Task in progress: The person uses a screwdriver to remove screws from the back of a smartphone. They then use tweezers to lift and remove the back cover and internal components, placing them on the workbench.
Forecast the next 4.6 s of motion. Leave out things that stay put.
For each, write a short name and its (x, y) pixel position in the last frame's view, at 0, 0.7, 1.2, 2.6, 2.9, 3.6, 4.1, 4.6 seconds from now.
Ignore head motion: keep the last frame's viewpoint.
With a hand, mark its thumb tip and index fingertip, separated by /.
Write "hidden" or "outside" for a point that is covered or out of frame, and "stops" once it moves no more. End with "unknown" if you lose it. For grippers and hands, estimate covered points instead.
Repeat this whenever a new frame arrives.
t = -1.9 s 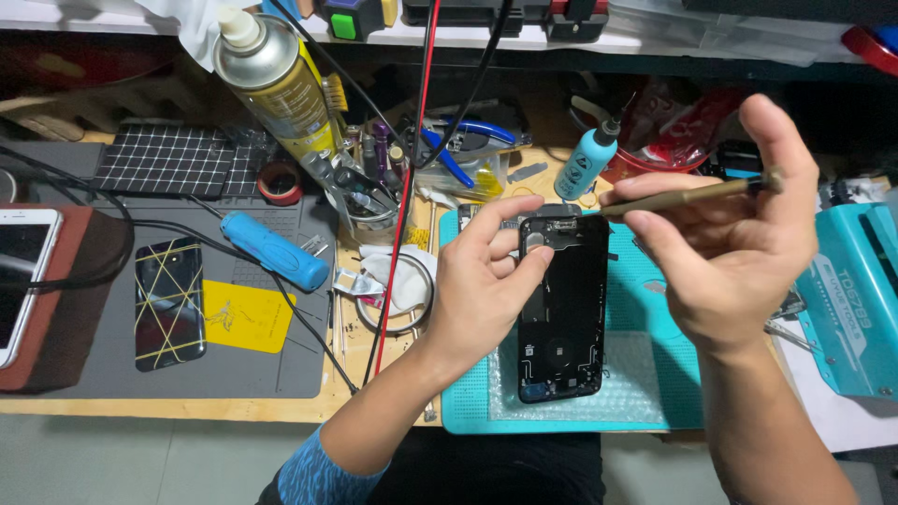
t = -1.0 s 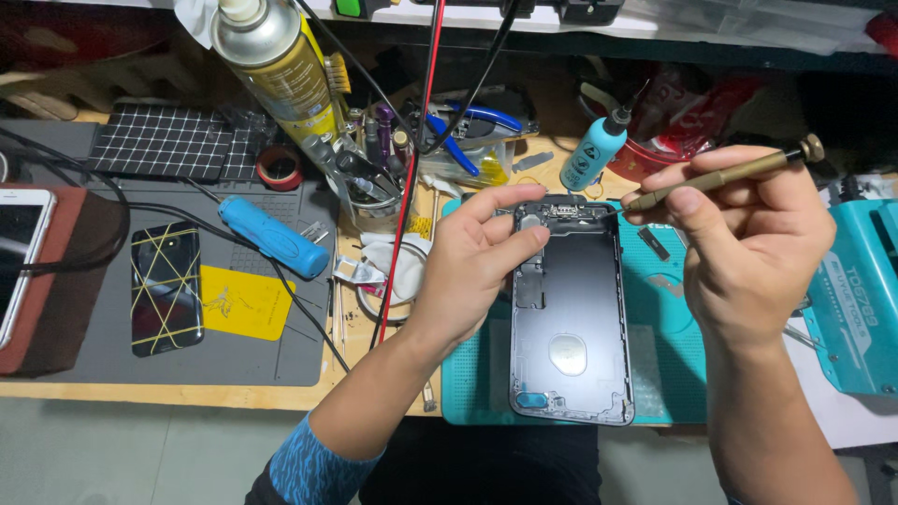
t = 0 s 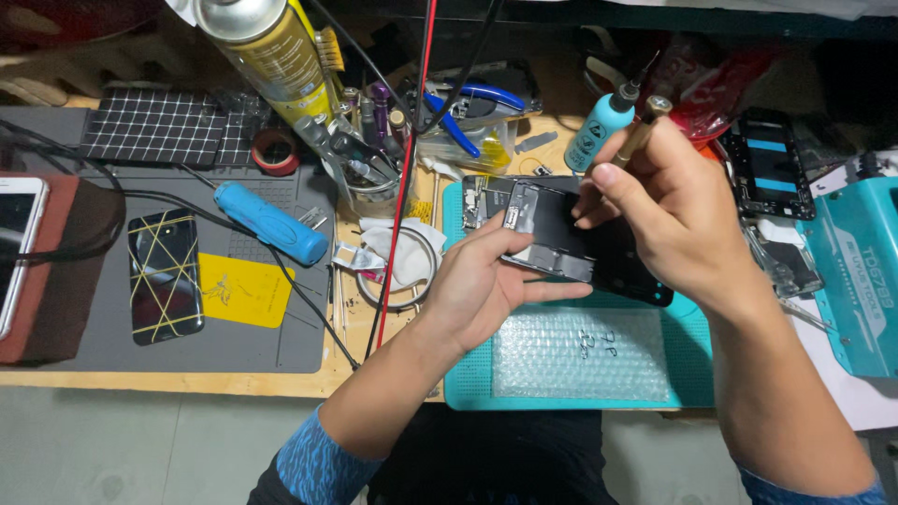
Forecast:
black smartphone rear housing: (582, 247) (578, 219) (566, 212) (558, 212) stops
brass precision screwdriver: (627, 151) (615, 219) (577, 228) (572, 225) stops
left hand: (524, 234)/(552, 206) (533, 235)/(521, 158) stops
right hand: (602, 168)/(600, 162) (602, 228)/(606, 210) (569, 231)/(584, 220) (561, 231)/(571, 218) (546, 226)/(561, 218) (549, 225)/(555, 210) (556, 228)/(559, 208) (557, 220)/(563, 212)

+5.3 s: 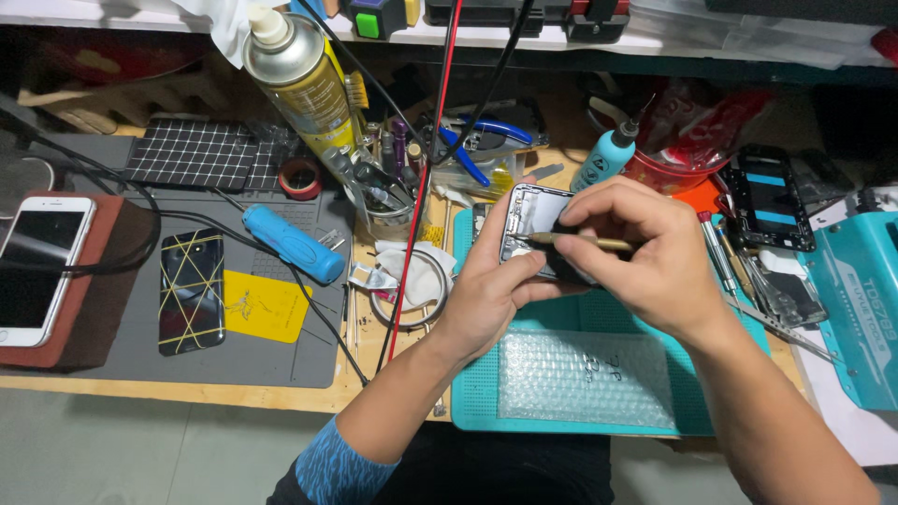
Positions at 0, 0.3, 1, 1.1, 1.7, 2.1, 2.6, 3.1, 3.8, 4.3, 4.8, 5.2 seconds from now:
black smartphone rear housing: (564, 236) (561, 235) (561, 234) (562, 235) (566, 236) (568, 238) (566, 236) (567, 236) (552, 242) (530, 239) stops
brass precision screwdriver: (589, 243) (586, 244) (589, 247) (590, 247) (596, 244) (595, 245) (591, 244) (593, 243) (563, 247) hidden hidden hidden
left hand: (538, 256)/(532, 181) (538, 259)/(530, 183) (540, 257)/(534, 181) (539, 260)/(535, 185) (539, 258)/(535, 183) (545, 262)/(538, 185) (548, 260)/(541, 187) (548, 261)/(541, 187) (553, 264)/(546, 191) (550, 255)/(546, 182) (550, 257)/(539, 192) (545, 262)/(543, 196)
right hand: (564, 246)/(568, 226) (563, 248)/(563, 232) (566, 248)/(561, 234) (565, 250)/(560, 239) (580, 254)/(578, 234) (576, 249)/(572, 232) (572, 249)/(571, 235) (575, 250)/(574, 233) (579, 263)/(567, 239) (550, 256)/(545, 225) (549, 259)/(527, 208) (546, 243)/(533, 218)

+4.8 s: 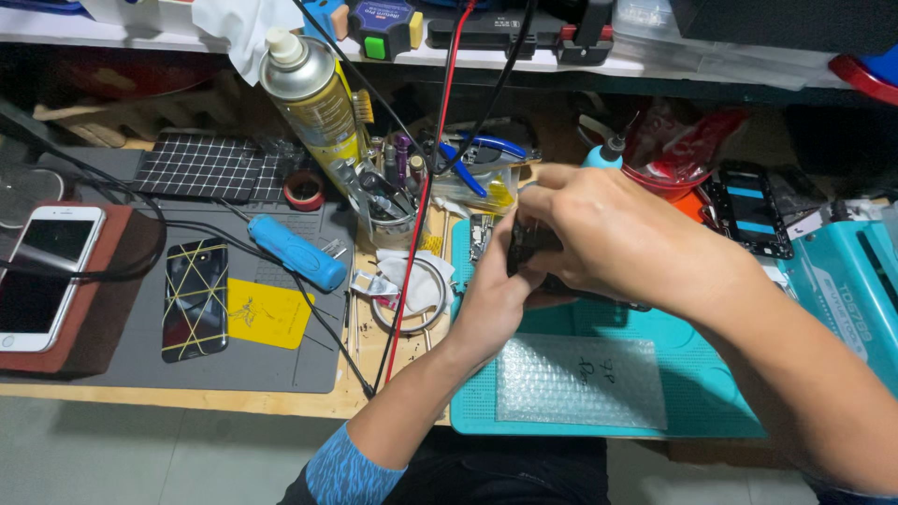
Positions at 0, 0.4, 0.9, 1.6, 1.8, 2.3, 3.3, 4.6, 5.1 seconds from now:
black smartphone rear housing: (525, 247) (521, 248) (525, 245) (522, 243) (536, 242) (557, 229) (569, 242) (578, 247) (578, 250)
brass precision screwdriver: hidden hidden hidden hidden hidden (620, 213) (618, 238) (633, 230) (674, 201)
left hand: (544, 265)/(533, 204) (540, 271)/(536, 207) (534, 265)/(525, 200) (536, 263)/(524, 198) (530, 254)/(518, 189) (510, 246)/(501, 178) (521, 258)/(509, 186) stops
right hand: (543, 265)/(522, 217) (540, 250)/(527, 226) (524, 235)/(541, 218) (541, 257)/(547, 241) (551, 244)/(549, 222) (615, 221)/(614, 196) (617, 244)/(603, 220) (638, 228)/(626, 214) (684, 182)/(655, 182)

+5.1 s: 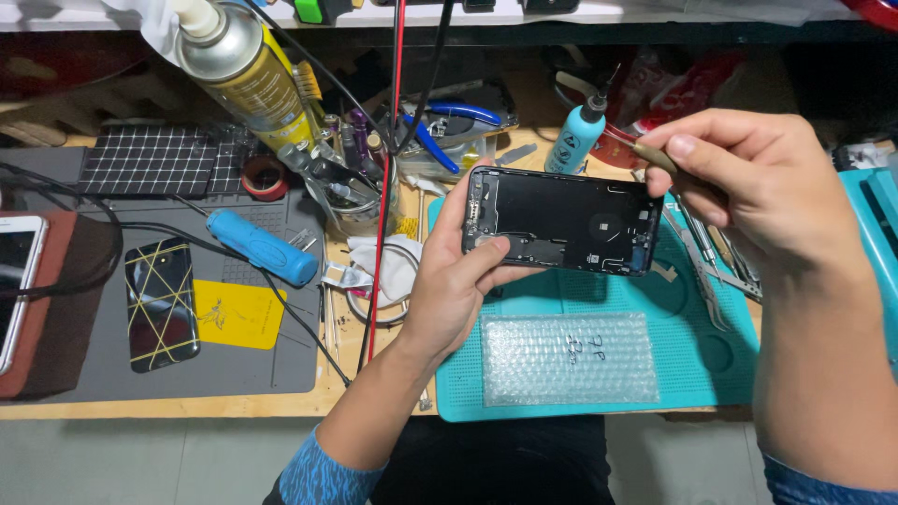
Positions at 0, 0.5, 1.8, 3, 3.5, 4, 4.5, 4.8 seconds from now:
black smartphone rear housing: (564, 222) (561, 220) (556, 175) (553, 211) (553, 212) (553, 209) (553, 240) (558, 243)
brass precision screwdriver: (665, 161) (666, 154) (696, 156) (598, 199) (590, 206) (592, 202) (617, 184) (604, 205)
left hand: (502, 241)/(487, 162) (500, 239)/(485, 158) (501, 220)/(496, 182) (516, 244)/(519, 212) (520, 242)/(519, 210) (517, 242)/(515, 202) (509, 231)/(499, 176) (501, 222)/(501, 180)
right hand: (675, 140)/(644, 142) (680, 149)/(661, 139) (648, 149)/(646, 136) (595, 204)/(598, 185) (582, 213)/(587, 195) (585, 209)/(590, 190) (613, 183)/(627, 162) (589, 214)/(595, 197)

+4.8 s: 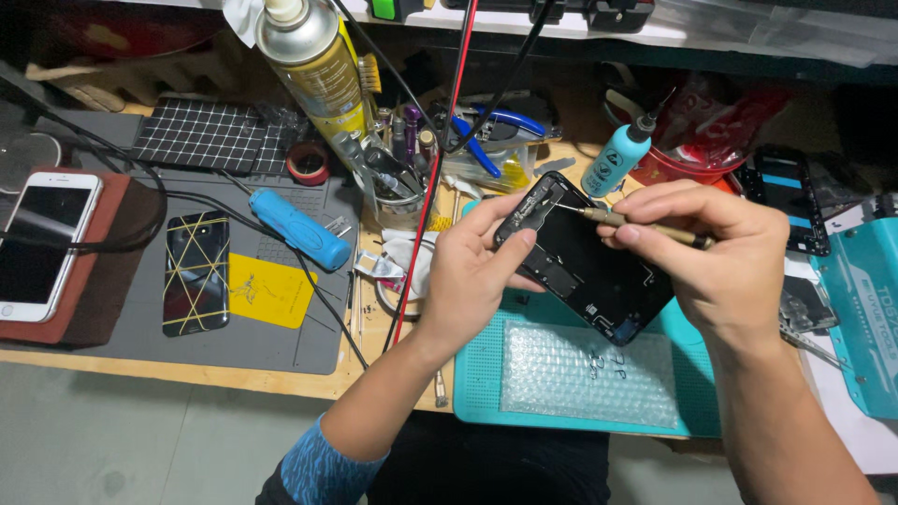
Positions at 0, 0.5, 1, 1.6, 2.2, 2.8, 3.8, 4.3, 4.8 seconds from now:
black smartphone rear housing: (586, 258) (569, 296) (570, 296) (571, 299) (571, 270) (572, 265) (570, 216) (561, 211) (560, 211)
brass precision screwdriver: (638, 226) (592, 235) (586, 232) (588, 233) (583, 236) (587, 239) (555, 212) stops
left hand: (532, 231)/(536, 190) (526, 232)/(540, 201) (530, 233)/(541, 202) (530, 236)/(543, 207) (534, 232)/(546, 207) (534, 234)/(543, 209) (535, 215)/(547, 185) (530, 218)/(543, 189) (527, 218)/(542, 192)
right hand: (621, 233)/(629, 217) (599, 243)/(596, 228) (595, 241)/(592, 227) (593, 243)/(589, 229) (583, 245)/(584, 232) (582, 245)/(586, 230) (563, 222)/(566, 203) (555, 221)/(565, 208) (552, 217)/(564, 207)

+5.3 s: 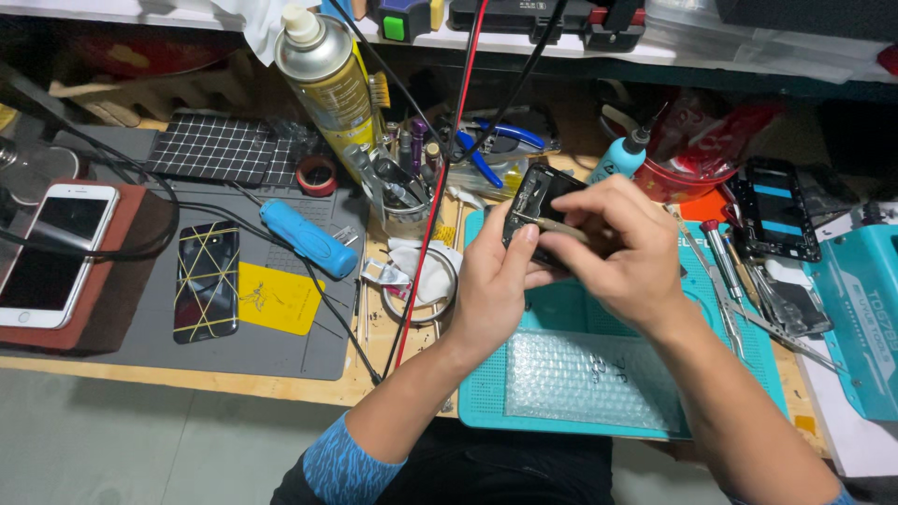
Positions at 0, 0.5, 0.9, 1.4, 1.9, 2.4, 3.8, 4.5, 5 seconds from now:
black smartphone rear housing: (561, 220) (562, 220) (563, 219) (562, 216) (560, 214) (560, 222) (553, 305) (547, 313) (522, 297)
brass precision screwdriver: (564, 230) (560, 230) (560, 228) (559, 226) (558, 224) (596, 194) (641, 222) (629, 234) (672, 192)
left hand: (527, 227)/(541, 202) (526, 228)/(538, 200) (527, 227)/(540, 201) (529, 227)/(542, 202) (525, 225)/(540, 197) (509, 206)/(518, 185) (567, 231)/(568, 204) (556, 244)/(559, 222) (555, 230)/(537, 204)
right hand: (551, 239)/(563, 210) (550, 233)/(564, 216) (551, 232)/(564, 214) (551, 231)/(565, 213) (549, 226)/(560, 208) (589, 207)/(596, 179) (587, 233)/(594, 208) (576, 240)/(587, 227) (673, 202)/(660, 183)

